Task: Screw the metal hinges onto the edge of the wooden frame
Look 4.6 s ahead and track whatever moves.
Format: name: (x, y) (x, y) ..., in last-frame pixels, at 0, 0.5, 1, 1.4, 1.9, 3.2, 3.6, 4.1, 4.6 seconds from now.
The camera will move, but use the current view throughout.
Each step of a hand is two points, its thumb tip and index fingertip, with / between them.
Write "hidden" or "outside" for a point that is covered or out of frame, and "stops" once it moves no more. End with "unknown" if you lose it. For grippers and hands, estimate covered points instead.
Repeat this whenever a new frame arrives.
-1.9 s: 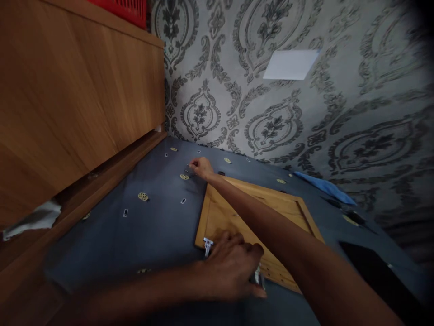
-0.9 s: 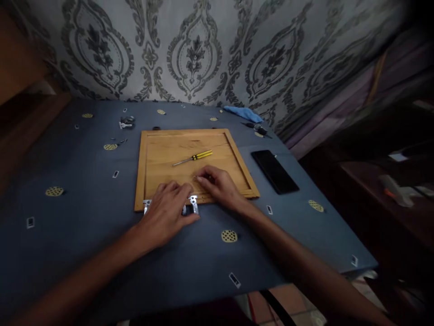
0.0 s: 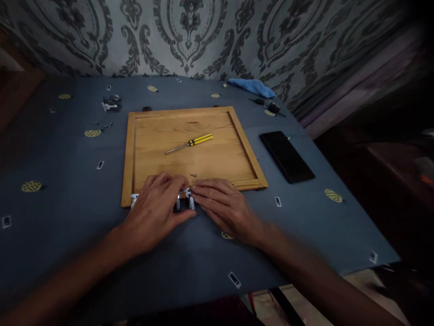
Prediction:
left hand: (189, 209)/(185, 195) (189, 207)/(187, 195) (189, 207)/(187, 196) (188, 206)/(186, 196) (187, 207)/(187, 192) (191, 208)/(190, 198) stops
right hand: (200, 205)/(190, 200) (200, 208)/(189, 206) (200, 208)/(189, 206) (200, 208)/(190, 205) (199, 208)/(189, 205) (201, 207)/(188, 203) (201, 208)/(188, 203) (202, 206)/(189, 204) (202, 179)/(195, 178)

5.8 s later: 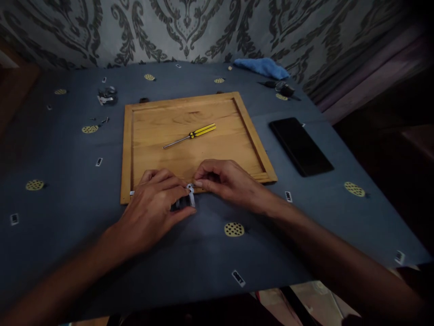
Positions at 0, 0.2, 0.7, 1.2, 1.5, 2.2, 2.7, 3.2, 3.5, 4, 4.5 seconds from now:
right hand: (196, 181)/(197, 186) (194, 183)/(196, 187) (191, 184)/(193, 187) (187, 184)/(192, 188) (188, 176)/(199, 187) (191, 187)/(190, 188) stops

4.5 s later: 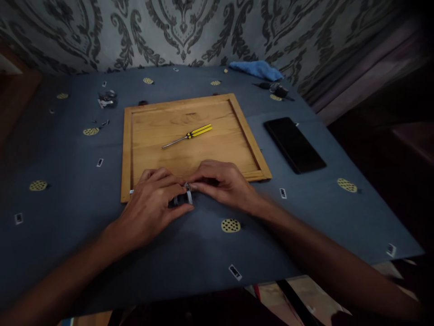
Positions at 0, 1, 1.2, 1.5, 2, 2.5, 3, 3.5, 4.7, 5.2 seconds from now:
yellow and black screwdriver: (189, 136) (196, 138) (213, 139) (242, 156) (227, 169) (220, 170) (213, 169) (186, 164) (205, 164) (200, 166)
right hand: (190, 183)/(187, 186) (209, 143)/(203, 140) (218, 139)/(222, 137) (265, 120)/(253, 136) (249, 148)/(243, 151) (236, 151)/(233, 154) (215, 156)/(212, 154) (160, 166)/(191, 162) (185, 158)/(215, 158) (181, 165)/(201, 154)

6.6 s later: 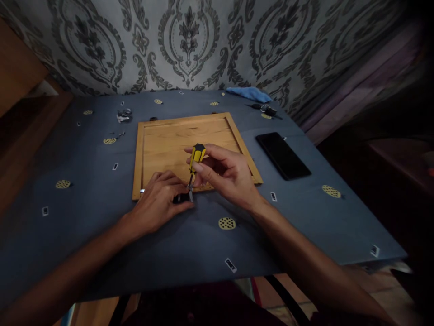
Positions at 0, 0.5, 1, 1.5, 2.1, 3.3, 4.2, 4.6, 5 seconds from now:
right hand: (183, 170)/(189, 160) (186, 164)/(203, 162) (184, 167)/(201, 165) (184, 171)/(192, 166) (183, 172)/(194, 166) (186, 170)/(190, 161) (186, 166)/(207, 161) (185, 167)/(202, 160) (183, 172)/(196, 167)

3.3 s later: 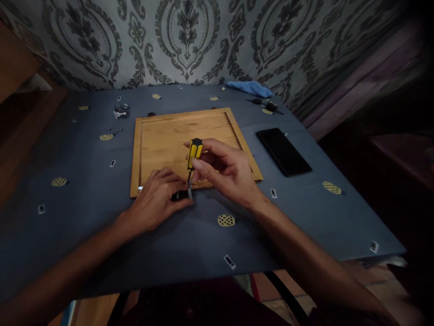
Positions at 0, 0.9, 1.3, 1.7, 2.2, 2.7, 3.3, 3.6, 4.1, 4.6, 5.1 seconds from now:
right hand: (183, 166)/(189, 157) (184, 163)/(205, 157) (182, 163)/(201, 156) (180, 169)/(194, 163) (182, 170)/(191, 164) (184, 164)/(205, 158) (183, 165)/(195, 158) (182, 169)/(193, 161) (184, 167)/(190, 157) (187, 162)/(202, 159) (184, 166)/(200, 160)

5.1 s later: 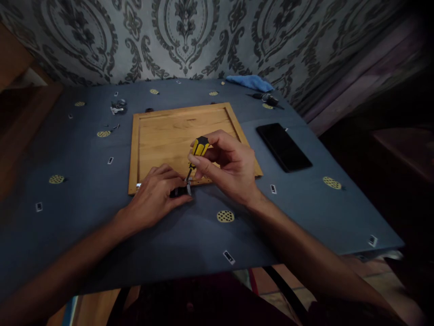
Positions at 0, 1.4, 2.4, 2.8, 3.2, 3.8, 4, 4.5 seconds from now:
yellow and black screwdriver: (196, 157) (200, 155) (195, 156) (207, 152) (201, 156) (200, 156) (200, 156) (195, 160)
right hand: (182, 161)/(199, 155) (183, 154)/(206, 153) (182, 160)/(191, 152) (189, 149)/(213, 146) (185, 154)/(207, 150) (183, 156)/(200, 151) (183, 155)/(199, 152) (181, 164)/(195, 155)

